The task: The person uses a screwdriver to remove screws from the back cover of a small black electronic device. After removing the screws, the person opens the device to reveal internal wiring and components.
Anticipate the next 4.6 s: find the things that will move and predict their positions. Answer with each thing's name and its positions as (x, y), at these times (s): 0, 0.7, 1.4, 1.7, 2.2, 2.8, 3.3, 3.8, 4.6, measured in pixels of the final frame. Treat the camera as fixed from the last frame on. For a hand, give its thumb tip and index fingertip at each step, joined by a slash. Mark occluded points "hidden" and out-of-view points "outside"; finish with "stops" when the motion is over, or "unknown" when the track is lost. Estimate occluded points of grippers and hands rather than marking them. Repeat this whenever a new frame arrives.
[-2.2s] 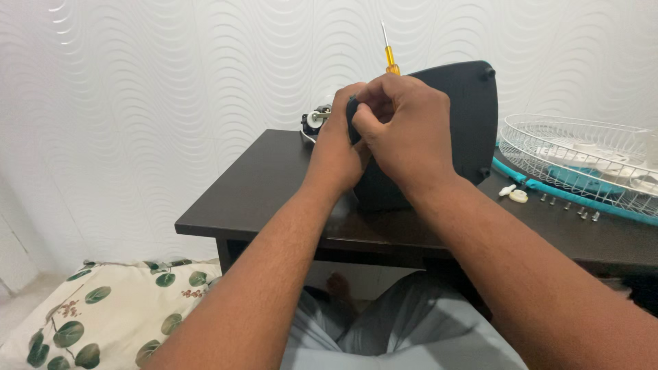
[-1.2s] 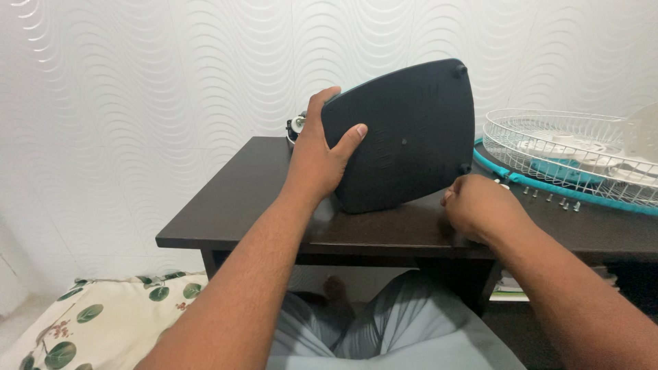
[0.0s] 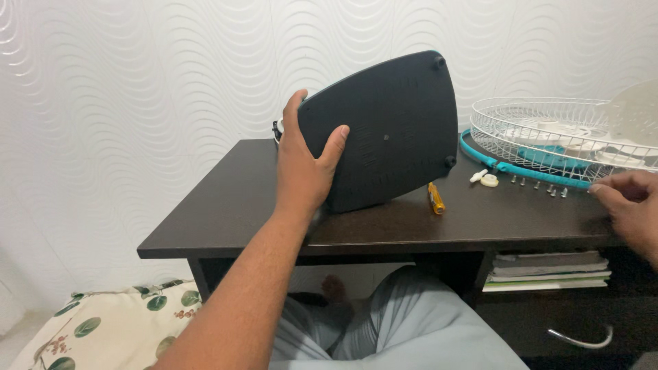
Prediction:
black plastic fan base: (383, 134) (382, 134) (382, 133) (382, 132) (381, 133) (362, 140) (363, 137) (362, 140) (376, 155)
yellow-handled screwdriver: (435, 197) (435, 197) (435, 197) (435, 197) (435, 197) (435, 197) (436, 193) (464, 207) (458, 210)
left hand: (347, 128)/(301, 92) (343, 131)/(299, 94) (341, 130)/(298, 95) (341, 129)/(297, 94) (339, 131)/(295, 96) (306, 125)/(267, 97) (310, 133)/(265, 99) (338, 153)/(320, 102) (422, 134)/(401, 93)
right hand: (595, 186)/(599, 191) (578, 195)/(579, 196) (578, 196)/(579, 197) (582, 198)/(583, 196) (586, 196)/(597, 208) (492, 213)/(507, 222) (442, 208)/(449, 192) (469, 206)/(482, 221) (462, 212)/(473, 217)

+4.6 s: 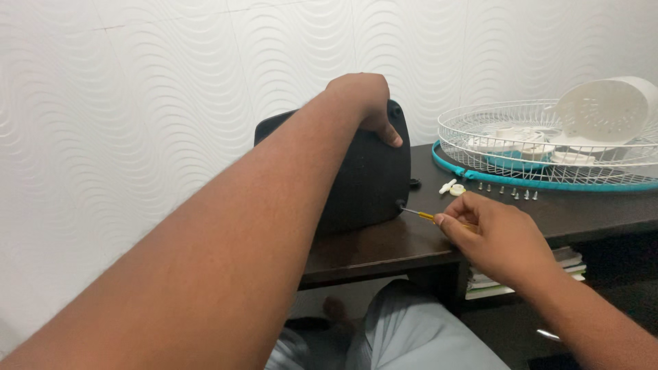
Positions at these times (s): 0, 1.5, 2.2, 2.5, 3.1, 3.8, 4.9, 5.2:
yellow-handled screwdriver: (434, 219) (421, 214) (413, 211) (413, 210) (415, 213) (415, 213) (424, 222) (412, 213)
right hand: (440, 219)/(451, 223) (431, 211)/(418, 226) (413, 218)/(417, 212) (419, 215)/(428, 224) (423, 210)/(422, 212) (419, 218)/(420, 216) (420, 234)/(420, 218) (418, 217)/(432, 223)

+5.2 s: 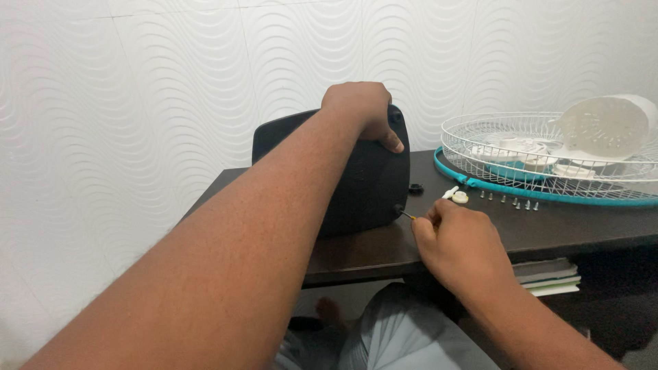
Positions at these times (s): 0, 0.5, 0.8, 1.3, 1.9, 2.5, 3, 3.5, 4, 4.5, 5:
yellow-handled screwdriver: (413, 218) (416, 215) (418, 216) (435, 220) (423, 217) (428, 220) stops
right hand: (419, 222)/(432, 228) (423, 209)/(430, 219) (435, 215)/(443, 201) (424, 215)/(426, 218) (426, 220)/(433, 214) (420, 220)/(432, 224) (421, 225)/(429, 216) (419, 225)/(419, 212) (419, 226)/(426, 213) (419, 224)/(425, 214) (420, 226)/(428, 218)

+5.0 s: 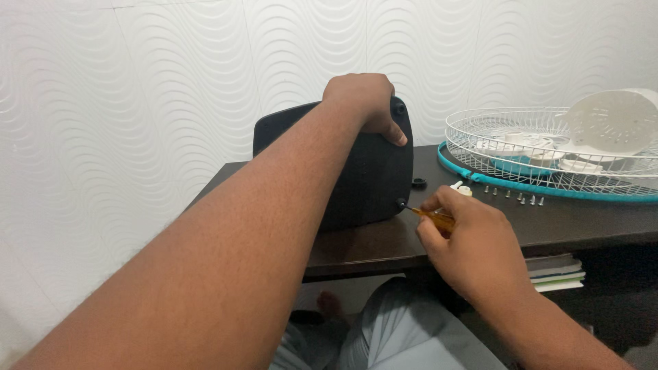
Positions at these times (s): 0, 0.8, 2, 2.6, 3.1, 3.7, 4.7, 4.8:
black plastic fan base: (357, 171) (358, 169) (358, 168) (358, 169) (357, 169) (358, 169) (334, 164) (334, 164)
yellow-handled screwdriver: (434, 218) (434, 219) (436, 215) (444, 208) (424, 223) hidden hidden (420, 225)
left hand: (402, 149)/(376, 113) (402, 147)/(379, 113) (403, 146)/(379, 112) (402, 146)/(378, 111) (401, 146)/(375, 110) (406, 144)/(380, 110) (387, 135)/(403, 113) (382, 166)/(396, 150)
right hand: (422, 221)/(431, 213) (421, 221)/(431, 207) (430, 226)/(428, 214) (438, 210)/(439, 201) (413, 227)/(417, 211) (403, 209)/(415, 202) (407, 207)/(417, 205) (409, 204)/(418, 204)

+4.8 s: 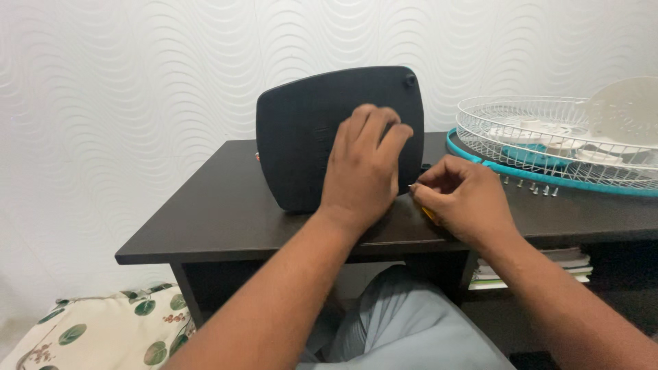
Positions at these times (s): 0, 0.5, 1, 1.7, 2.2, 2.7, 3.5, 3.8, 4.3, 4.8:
left hand: (390, 149)/(406, 133) (403, 187)/(404, 181) (406, 187)/(411, 196) (409, 179)/(399, 211) (410, 182)/(401, 211) (406, 184)/(397, 209) (400, 202)/(401, 194) (401, 203)/(401, 198) (397, 204)/(401, 198) (398, 195)/(403, 194)
right hand: (416, 192)/(426, 192) (421, 186)/(428, 182) (415, 193)/(426, 185) (414, 196)/(412, 188) (413, 198)/(412, 188) (427, 177)/(423, 170) (581, 191)/(582, 185) (571, 186)/(569, 179) (568, 191)/(566, 190) (570, 190)/(566, 186)

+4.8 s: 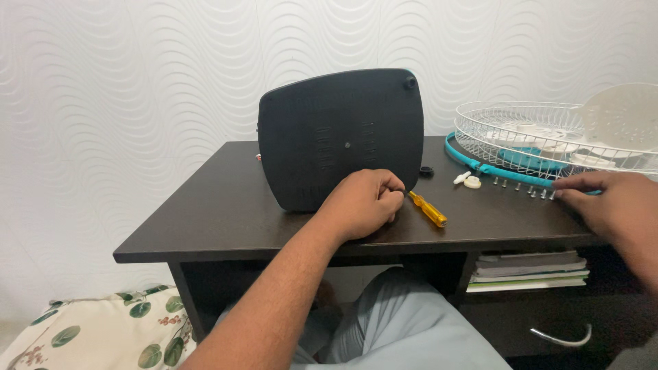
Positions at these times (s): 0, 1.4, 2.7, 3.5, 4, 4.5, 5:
small black rubber foot: (404, 193) (405, 189) (415, 188) (499, 172) hidden hidden hidden
left hand: (397, 198)/(401, 198) (401, 185)/(401, 201) (401, 184)/(403, 199) (404, 187)/(400, 205) (399, 188)/(400, 203) stops
right hand: (566, 195)/(562, 191) (447, 174)/(450, 179) (421, 188)/(428, 197) (501, 185)/(513, 174) (585, 204)/(589, 204) (583, 201)/(586, 190) (519, 206)/(537, 227)

